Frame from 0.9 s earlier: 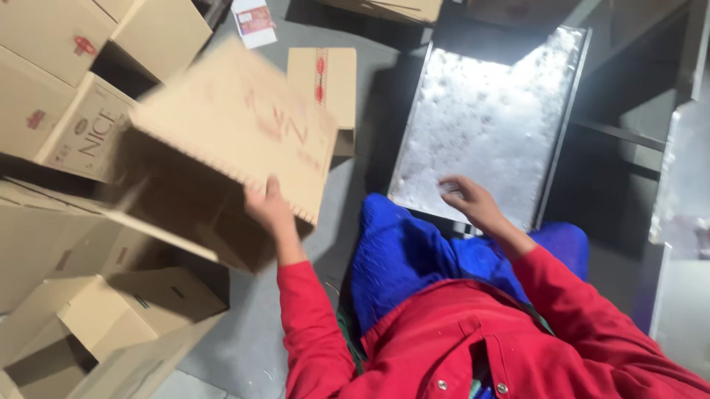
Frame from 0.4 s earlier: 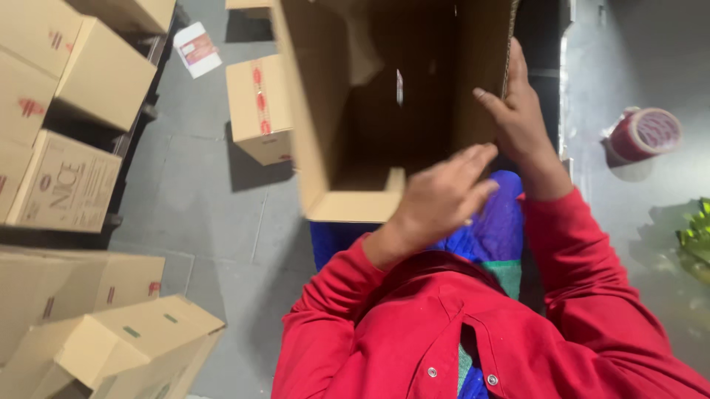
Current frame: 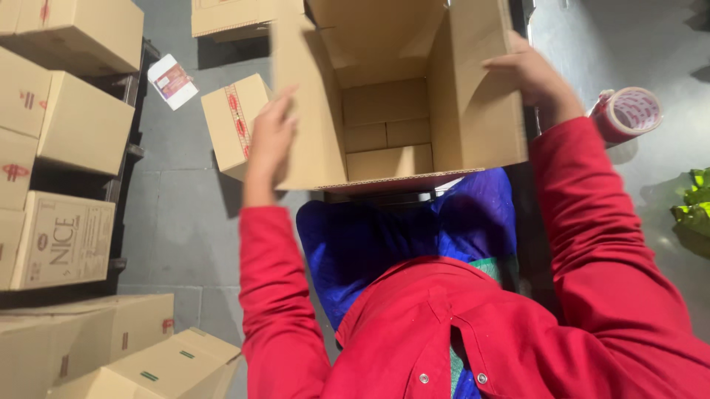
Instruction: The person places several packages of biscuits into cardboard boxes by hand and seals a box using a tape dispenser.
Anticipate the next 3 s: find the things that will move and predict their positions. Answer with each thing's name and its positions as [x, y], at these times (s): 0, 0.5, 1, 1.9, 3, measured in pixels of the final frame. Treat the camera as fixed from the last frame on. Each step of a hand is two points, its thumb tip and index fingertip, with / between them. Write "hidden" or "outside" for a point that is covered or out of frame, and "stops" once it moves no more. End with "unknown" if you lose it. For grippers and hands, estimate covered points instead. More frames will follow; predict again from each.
open brown cardboard box: [390, 100] [398, 101] [399, 98] [394, 80] [394, 80]
green biscuit pack bundle with yellow band: [694, 204] [694, 204] [694, 204] outside [642, 210]
left hand: [291, 120]/[285, 85] [318, 141]/[313, 123] [356, 135]/[353, 105] [556, 248]/[606, 215] [583, 203]/[594, 153]
right hand: [483, 67]/[477, 47] [493, 86]/[502, 59] [424, 240]/[406, 206] [641, 187]/[677, 167] [687, 232]/outside

